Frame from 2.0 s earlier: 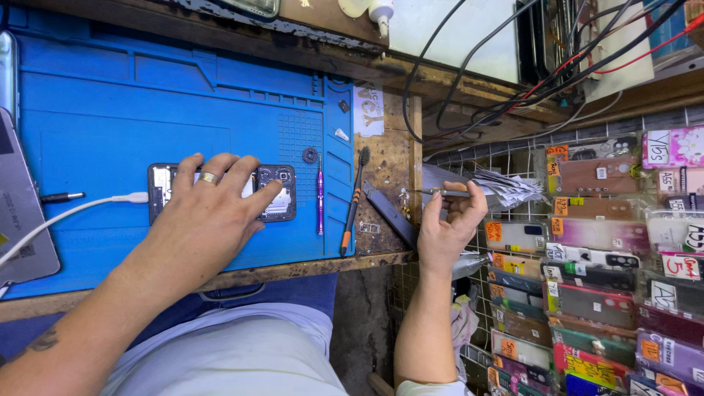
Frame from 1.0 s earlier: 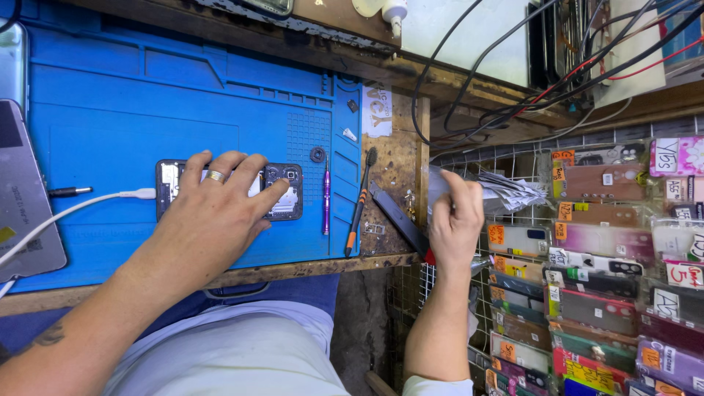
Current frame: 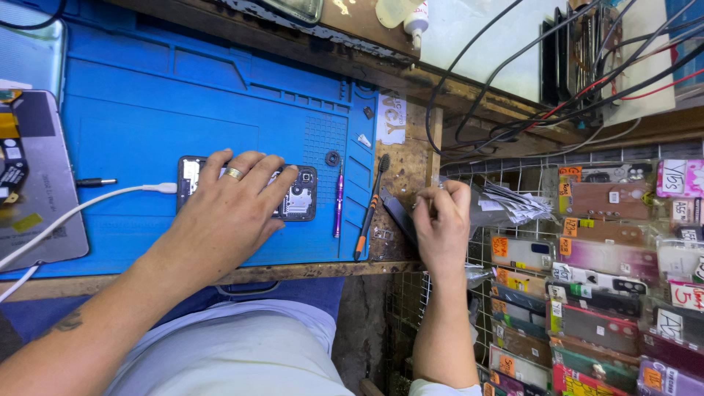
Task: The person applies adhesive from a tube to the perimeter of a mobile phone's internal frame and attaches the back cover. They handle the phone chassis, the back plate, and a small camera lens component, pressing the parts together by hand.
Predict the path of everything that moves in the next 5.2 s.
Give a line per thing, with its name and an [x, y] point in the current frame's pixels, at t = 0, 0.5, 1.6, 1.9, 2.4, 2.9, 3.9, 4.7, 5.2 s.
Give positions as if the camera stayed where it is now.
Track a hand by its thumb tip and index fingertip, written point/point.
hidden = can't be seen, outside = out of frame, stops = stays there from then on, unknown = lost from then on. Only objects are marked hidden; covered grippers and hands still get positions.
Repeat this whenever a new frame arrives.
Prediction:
thin metal hand tool: [424, 202] [328, 198] [360, 201] [362, 202] [360, 200] stops
left hand: [279, 227]/[293, 170] [281, 226]/[289, 171] [285, 223]/[307, 196] [288, 226]/[306, 197] [295, 214]/[289, 207] [290, 266]/[290, 255] [251, 354]/[262, 341] [210, 348]/[226, 330] [82, 316]/[55, 309]
right hand: [420, 199]/[424, 194] [318, 209]/[317, 198] [365, 202]/[394, 178] [367, 202]/[396, 181] [367, 200]/[394, 178] [363, 198]/[388, 185] stops

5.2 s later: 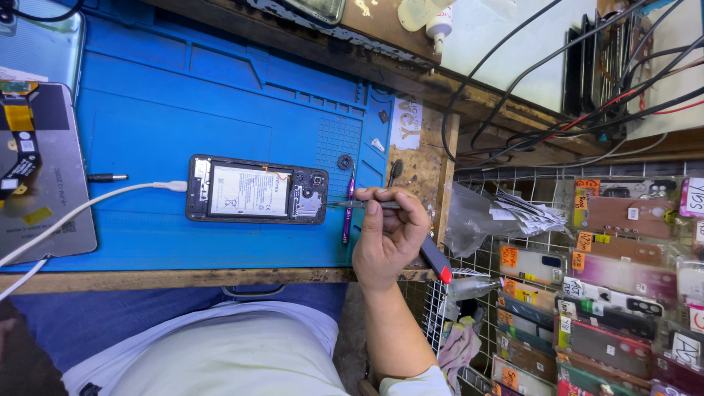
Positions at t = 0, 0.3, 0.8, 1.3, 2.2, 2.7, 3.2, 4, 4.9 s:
thin metal hand tool: [365, 205] [366, 208] [363, 207] [364, 209] [364, 208] [371, 207] [376, 213] [368, 219] [357, 212]
left hand: [88, 305]/[63, 297] [87, 283]/[48, 280] [93, 264]/[33, 272] [181, 357]/[184, 309] [290, 236]/[296, 218] [315, 215]/[310, 215] [312, 222]/[303, 218] [316, 233]/[312, 226] [296, 221]/[319, 207]
right hand: [372, 206]/[398, 196] [374, 207]/[400, 199] [370, 207]/[396, 198] [367, 210]/[393, 200] [372, 208]/[397, 201] [380, 208]/[406, 202] [391, 212]/[419, 202] [380, 216]/[406, 205] [339, 215]/[371, 198]

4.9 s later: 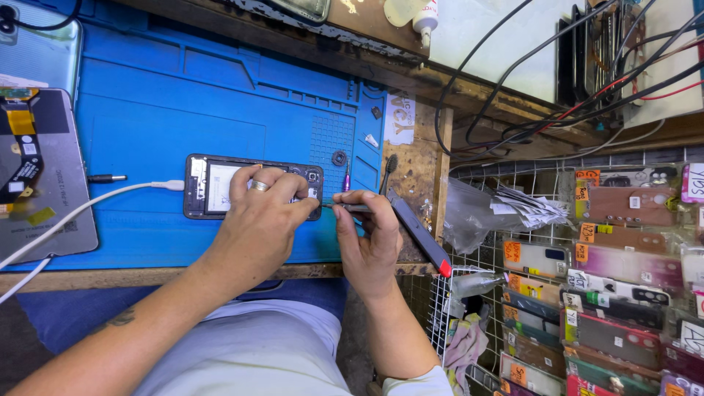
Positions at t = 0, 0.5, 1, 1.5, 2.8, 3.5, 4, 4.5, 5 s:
opened phone chassis with exposed battery: [253, 188] [253, 188] [253, 190] [253, 191] [273, 195] [287, 166] [275, 152] stops
thin metal hand tool: [354, 208] [348, 214] [337, 205] [333, 208] hidden hidden hidden hidden hidden
white charging cable: [95, 200] [95, 200] [95, 200] [95, 200] [19, 288] [30, 299] [54, 303] stops
left hand: [294, 219]/[316, 205] [295, 223]/[316, 204] [254, 227]/[244, 175] [253, 226]/[242, 180] [268, 239]/[268, 167] [266, 190]/[282, 170] [253, 169]/[264, 125] [256, 180]/[256, 114] [264, 198]/[244, 119]
right hand: [337, 211]/[367, 193] [331, 211]/[350, 196] [334, 212]/[351, 212] [329, 216]/[344, 212] [340, 211]/[354, 175] [324, 153]/[342, 109] [312, 166]/[303, 133] [317, 165]/[307, 144] [315, 170]/[302, 138]

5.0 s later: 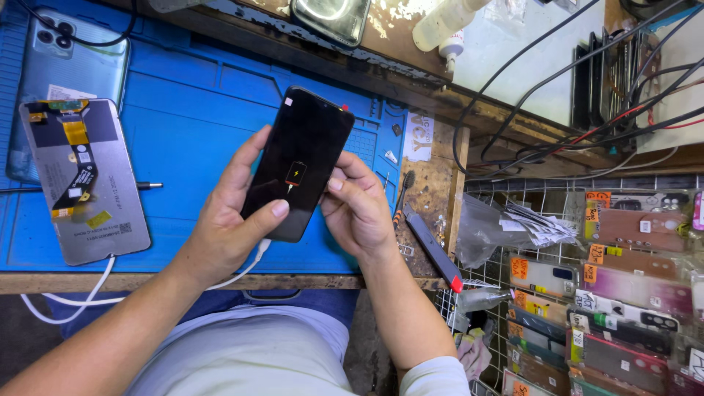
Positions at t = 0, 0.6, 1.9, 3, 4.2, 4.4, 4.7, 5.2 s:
opened phone chassis with exposed battery: [298, 165] [298, 176] [256, 178] stops
dark glossy phone back cover: hidden hidden outside outside [293, 167] [280, 201] [289, 213] [282, 193]
small round black camera lens: hidden hidden [332, 171] [329, 154] [359, 158] [336, 173] [338, 174] [370, 151]
white charging cable: [93, 303] [88, 301] [95, 199] stops
left hand: [286, 208]/[271, 131] [285, 211]/[279, 142] [225, 216]/[266, 180] [149, 12]/outside [246, 178]/[254, 153] [278, 195]/[288, 171] [283, 180]/[311, 176] [304, 215]/[297, 165]
right hand: [335, 182]/[324, 151] [338, 169]/[326, 154] [336, 184]/[337, 174] [331, 166]/[333, 153] [370, 158]/[364, 151] [344, 173]/[340, 166] [343, 177]/[341, 168] [378, 155]/[378, 145]

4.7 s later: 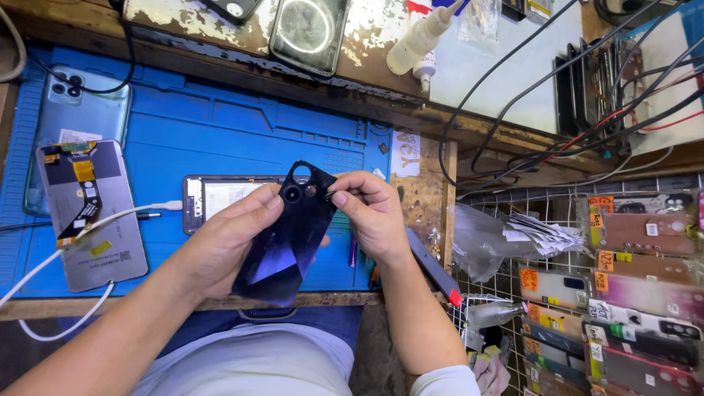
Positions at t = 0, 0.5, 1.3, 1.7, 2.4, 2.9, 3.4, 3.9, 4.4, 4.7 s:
dark glossy phone back cover: [286, 234] [277, 215] [248, 199] [245, 208] [255, 206] [263, 208] [263, 209] [263, 207] [251, 207] [248, 204]
small round black camera lens: [330, 195] [359, 171] [350, 169] [338, 175] [331, 177] [318, 190] [318, 194] [319, 191] [308, 191] [304, 189]
left hand: [275, 203]/[303, 198] [296, 236]/[289, 188] [271, 205]/[274, 191] [269, 183]/[274, 170] [275, 246]/[289, 170] [285, 246]/[297, 174] [283, 247]/[302, 178] [284, 245]/[301, 178] [275, 246]/[288, 182] [273, 241]/[281, 182]
right hand: [336, 197]/[334, 188] [367, 174]/[367, 164] [359, 173]/[355, 164] [347, 177]/[343, 170] [335, 187]/[335, 174] [331, 195]/[332, 178] [329, 196]/[328, 183] [334, 195]/[335, 178] [316, 196]/[313, 181] [311, 194]/[307, 184]

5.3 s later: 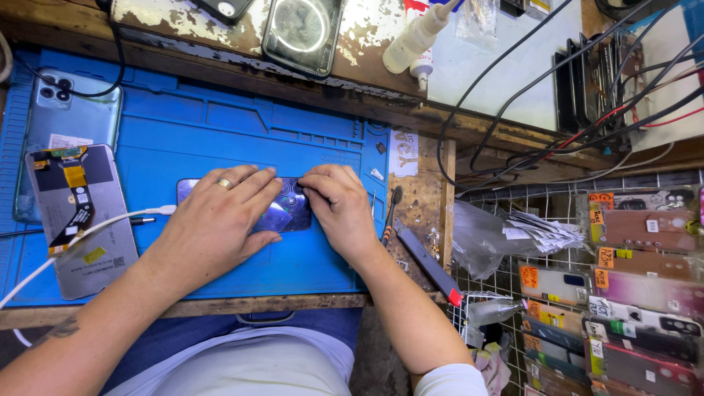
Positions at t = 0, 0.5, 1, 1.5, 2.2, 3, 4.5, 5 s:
dark glossy phone back cover: [244, 206] [245, 206] [246, 206] [245, 207] [257, 202] [254, 229] [268, 232] [256, 222]
small round black camera lens: [300, 188] [301, 189] [301, 187] [299, 188] [312, 178] [310, 191] [322, 192] [358, 178]
left hand: [275, 242]/[279, 183] [277, 240]/[279, 181] [284, 231]/[280, 177] [286, 241]/[287, 179] [301, 238]/[300, 168] [245, 169]/[300, 194] [254, 181]/[311, 199] [235, 171]/[297, 188]
right hand: [307, 192]/[302, 181] [305, 196]/[303, 179] [308, 195]/[305, 180] [308, 196]/[306, 184] [329, 181]/[319, 162] [321, 197]/[315, 179] [332, 193]/[338, 185] [364, 179]/[369, 175]

